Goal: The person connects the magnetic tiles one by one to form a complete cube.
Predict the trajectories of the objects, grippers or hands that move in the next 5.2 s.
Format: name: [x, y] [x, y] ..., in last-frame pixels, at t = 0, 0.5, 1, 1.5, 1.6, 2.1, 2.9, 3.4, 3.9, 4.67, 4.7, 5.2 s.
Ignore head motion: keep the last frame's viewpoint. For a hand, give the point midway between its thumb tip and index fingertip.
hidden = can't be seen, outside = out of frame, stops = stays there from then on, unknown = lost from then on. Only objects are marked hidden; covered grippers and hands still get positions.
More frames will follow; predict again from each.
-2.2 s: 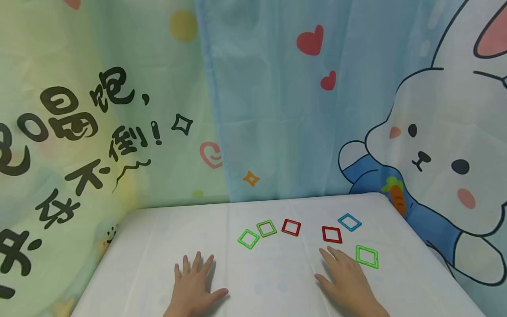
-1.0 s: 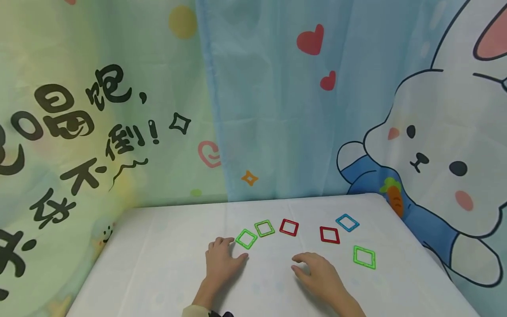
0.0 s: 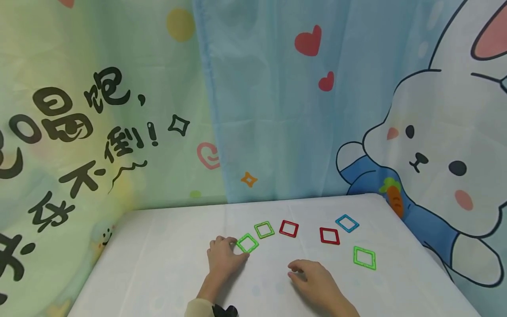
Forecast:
green square magnetic tile: [248, 244] [248, 260] [251, 275] [252, 279] stops
green square magnetic tile: [364, 258] [364, 258] [364, 258] [364, 258] [364, 258] [365, 258] [365, 257] [358, 257] [314, 250] [263, 259] [262, 259] [254, 264]
left hand: [260, 241] [259, 255] [262, 268] stops
right hand: [301, 265] [301, 261] [315, 265] [367, 253] [376, 253] [380, 250] [379, 250] [376, 244] [334, 240] [284, 248] [283, 248] [276, 252]

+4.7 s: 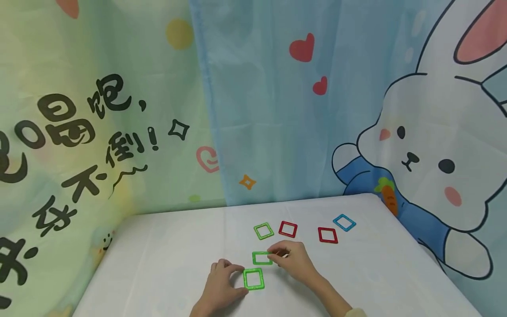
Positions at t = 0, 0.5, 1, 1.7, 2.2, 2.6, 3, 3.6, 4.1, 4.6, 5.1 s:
green square magnetic tile: [262, 258] [254, 263] [253, 265] [252, 265] [249, 265] [248, 265] [247, 268] stops
right hand: [283, 248] [276, 252] [274, 253] [273, 252] [271, 253] [269, 251] [268, 251] [290, 232] [285, 222] stops

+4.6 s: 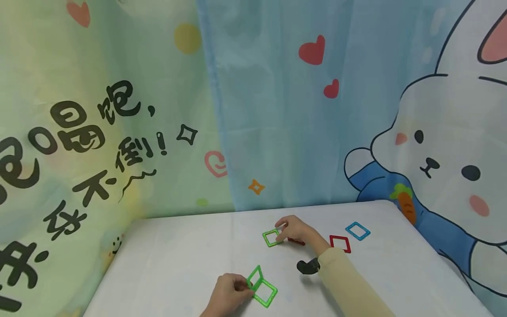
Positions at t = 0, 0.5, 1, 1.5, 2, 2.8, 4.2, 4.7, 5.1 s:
green square magnetic tile with red back: [273, 238] [273, 237] [273, 237] [275, 239] [279, 259] [273, 276] [271, 278] [270, 277] [267, 274]
left hand: [270, 281] [270, 282] [270, 281] [271, 282] [271, 281] [271, 282] [273, 283] [269, 279] [268, 270]
right hand: [291, 228] [291, 231] [291, 226] [295, 230] [301, 250] [294, 267] [292, 270] [290, 267] [287, 263]

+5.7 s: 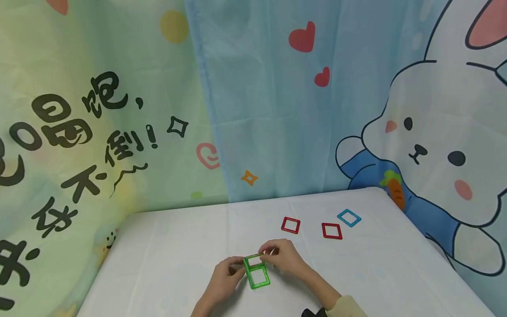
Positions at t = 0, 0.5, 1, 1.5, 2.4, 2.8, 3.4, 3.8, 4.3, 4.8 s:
green square magnetic tile: [249, 273] [252, 278] [254, 280] [257, 283] stops
red square magnetic tile: [291, 225] [291, 225] [291, 225] [291, 226] [290, 225] [284, 229] [274, 247] [269, 257] [266, 261] [266, 262]
left hand: [264, 256] [267, 260] [267, 265] stops
right hand: [275, 248] [273, 248] [292, 232] [311, 219] [309, 218] [303, 220] [295, 238] [290, 249] [286, 251] [286, 252]

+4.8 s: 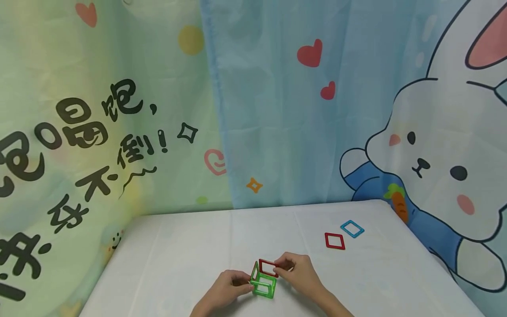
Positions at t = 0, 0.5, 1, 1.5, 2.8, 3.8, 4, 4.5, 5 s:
green square magnetic tile with red back: [255, 272] [255, 273] [255, 273] [255, 273] [254, 279] [253, 280] [254, 280] [254, 282] [255, 284]
red square magnetic tile: [269, 268] [269, 268] [268, 269] [268, 270] [261, 266] stops
left hand: [271, 275] [271, 275] [272, 275] [271, 275] [271, 267] [274, 266] [273, 264] stops
right hand: [289, 260] [288, 261] [289, 263] [289, 262] [283, 255] [344, 240] [353, 238] stops

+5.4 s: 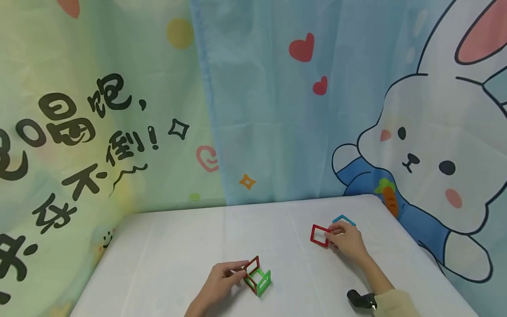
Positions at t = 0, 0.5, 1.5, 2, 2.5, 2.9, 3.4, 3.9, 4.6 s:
red square magnetic tile: [320, 236] [298, 242] [270, 258] [266, 264] [265, 266] stops
right hand: [338, 226] [317, 233] [289, 250] [285, 255] stops

